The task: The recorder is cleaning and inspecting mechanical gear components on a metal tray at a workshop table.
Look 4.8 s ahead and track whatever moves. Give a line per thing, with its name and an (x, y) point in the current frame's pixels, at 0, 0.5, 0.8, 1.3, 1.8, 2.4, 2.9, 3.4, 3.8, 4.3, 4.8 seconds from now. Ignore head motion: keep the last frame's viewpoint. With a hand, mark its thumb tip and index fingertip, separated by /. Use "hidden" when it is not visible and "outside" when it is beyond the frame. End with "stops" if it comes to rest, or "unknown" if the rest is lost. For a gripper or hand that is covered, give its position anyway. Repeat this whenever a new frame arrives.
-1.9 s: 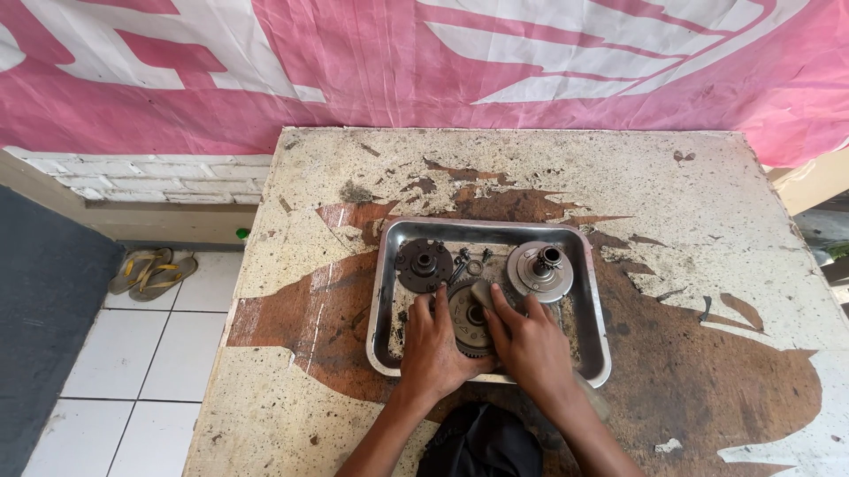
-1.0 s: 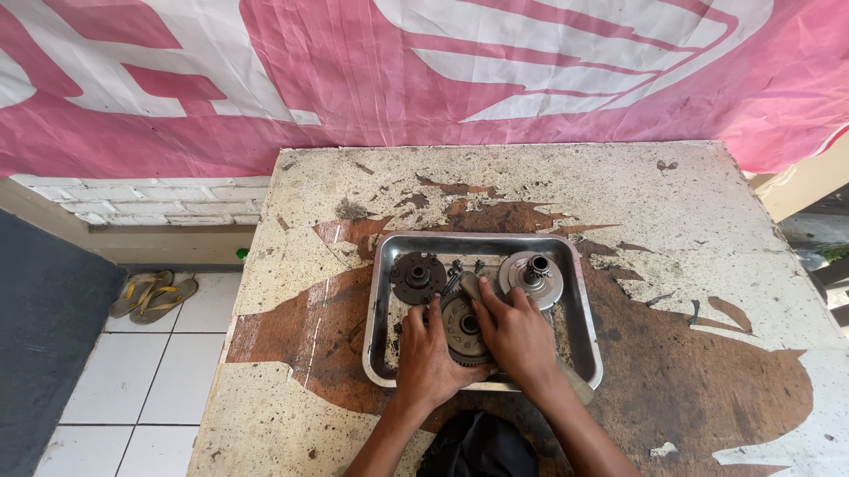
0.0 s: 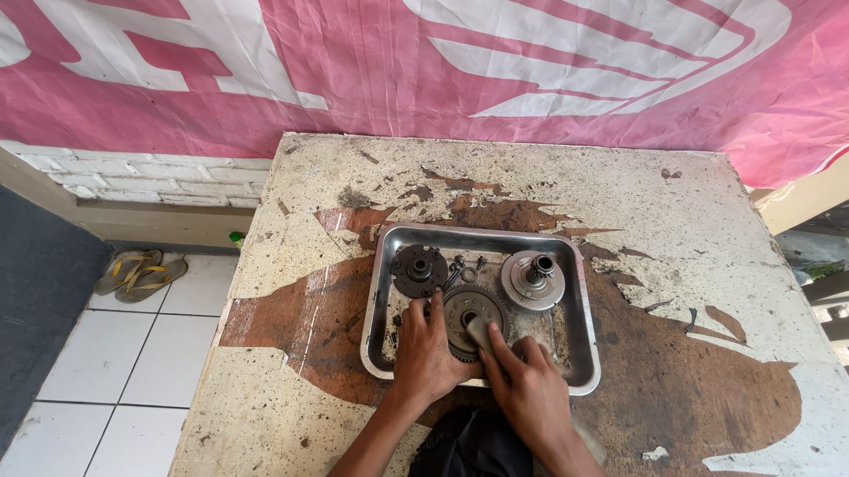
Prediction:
wooden-handled scrub brush: (483, 337) (480, 288) (481, 338) (476, 287) (477, 295) (485, 337) (479, 318) (473, 285) (482, 340) (477, 308) (477, 298)
right hand: (485, 356)/(492, 325) (484, 303)/(490, 280) (486, 358)/(491, 329) (480, 307)/(488, 281) (480, 312)/(487, 284) (489, 357)/(494, 327) (482, 340)/(483, 311) (476, 302)/(477, 277) (486, 361)/(486, 328) (479, 327)/(482, 298) (479, 314)/(481, 285)

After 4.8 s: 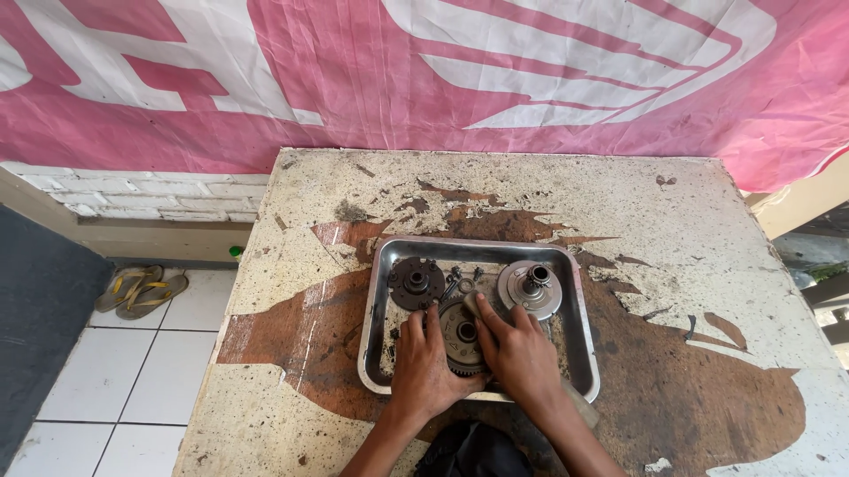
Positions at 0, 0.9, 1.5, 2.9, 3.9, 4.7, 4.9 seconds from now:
wooden-handled scrub brush: (475, 309) (479, 308) (478, 308) (476, 309) (479, 332) (504, 313) (518, 329)
right hand: (478, 325)/(479, 295) (479, 327)/(481, 298) (479, 324)/(483, 297) (476, 325)/(481, 299) (482, 354)/(487, 323) (510, 331)/(507, 305) (524, 351)/(522, 319)

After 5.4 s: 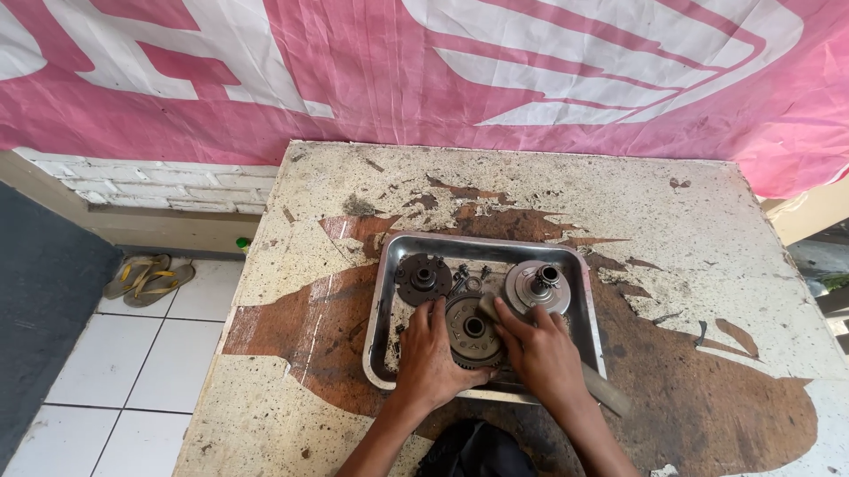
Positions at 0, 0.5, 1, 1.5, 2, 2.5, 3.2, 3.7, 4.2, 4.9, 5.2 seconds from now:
wooden-handled scrub brush: (494, 310) (488, 351) (497, 338) (482, 305) (484, 310) (489, 334) (499, 338) (499, 337) (486, 292) (482, 296) (497, 345)
right hand: (499, 329)/(495, 303) (497, 370)/(497, 340) (503, 361)/(505, 334) (485, 324)/(488, 297) (486, 330)/(489, 303) (493, 349)/(495, 330) (497, 353)/(506, 334) (498, 354)/(507, 330) (482, 307)/(496, 288) (481, 313)/(493, 290) (494, 365)/(506, 340)

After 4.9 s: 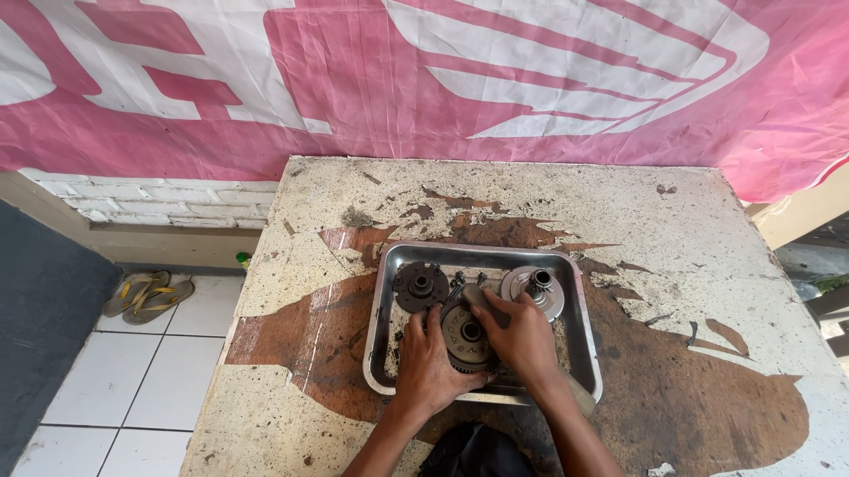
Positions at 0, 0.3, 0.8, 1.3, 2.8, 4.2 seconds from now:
wooden-handled scrub brush: (479, 299) (494, 347) (491, 327) (481, 298) (496, 348) (490, 327)
right hand: (478, 316)/(490, 294) (491, 366)/(503, 342) (488, 344)/(500, 320) (482, 316)/(495, 298) (493, 363)/(506, 339) (487, 341)/(499, 319)

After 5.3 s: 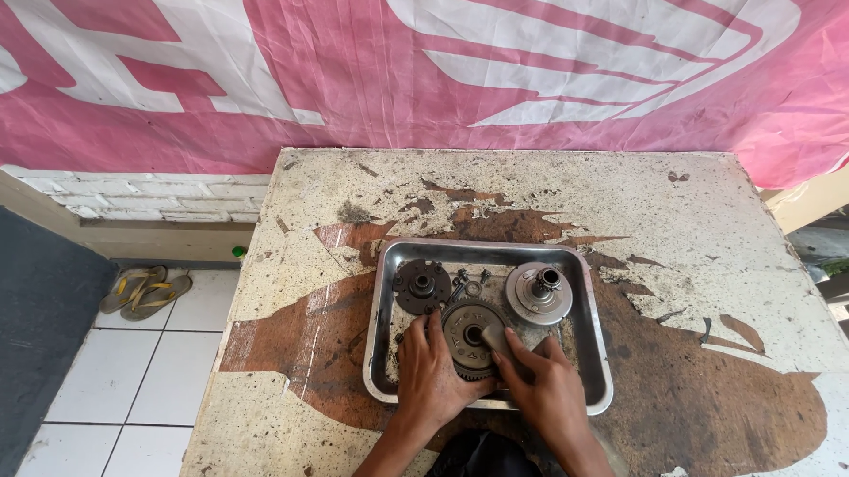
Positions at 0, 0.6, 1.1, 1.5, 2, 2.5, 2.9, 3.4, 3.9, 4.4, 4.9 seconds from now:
wooden-handled scrub brush: (499, 342) (497, 331) (484, 304) (492, 334) (499, 344) (492, 331) (483, 317) (494, 350) (491, 338) (483, 311) (483, 318)
right hand: (497, 360)/(507, 334) (493, 350)/(504, 323) (485, 323)/(496, 299) (490, 350)/(500, 325) (497, 362)/(508, 338) (489, 350)/(501, 325) (482, 333)/(492, 310) (490, 368)/(502, 344) (489, 358)/(500, 332) (482, 331)/(493, 308) (483, 335)/(493, 311)

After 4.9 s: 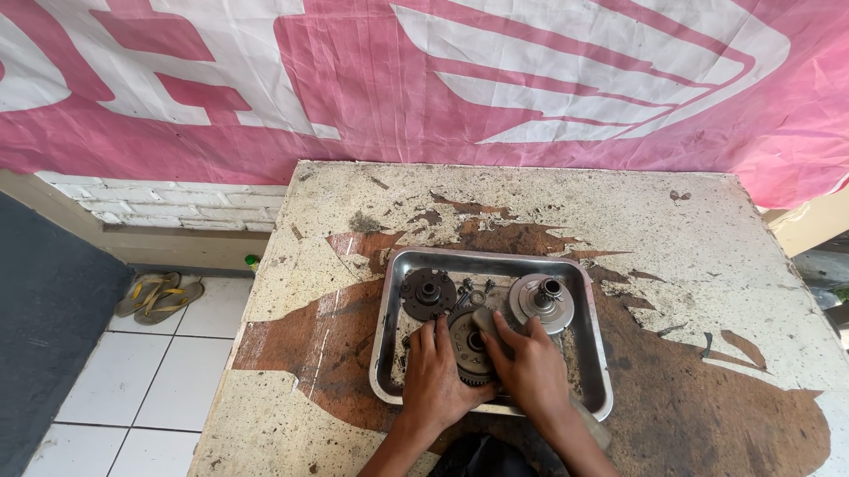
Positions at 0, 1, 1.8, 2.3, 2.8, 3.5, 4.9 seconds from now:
wooden-handled scrub brush: (488, 323) (501, 364) (495, 352) (493, 347) (495, 306) (497, 324) (506, 362)
right hand: (487, 339)/(497, 317) (503, 383)/(511, 357) (495, 370)/(502, 345) (494, 366)/(502, 340) (495, 322)/(504, 301) (499, 344)/(507, 320) (506, 382)/(514, 357)

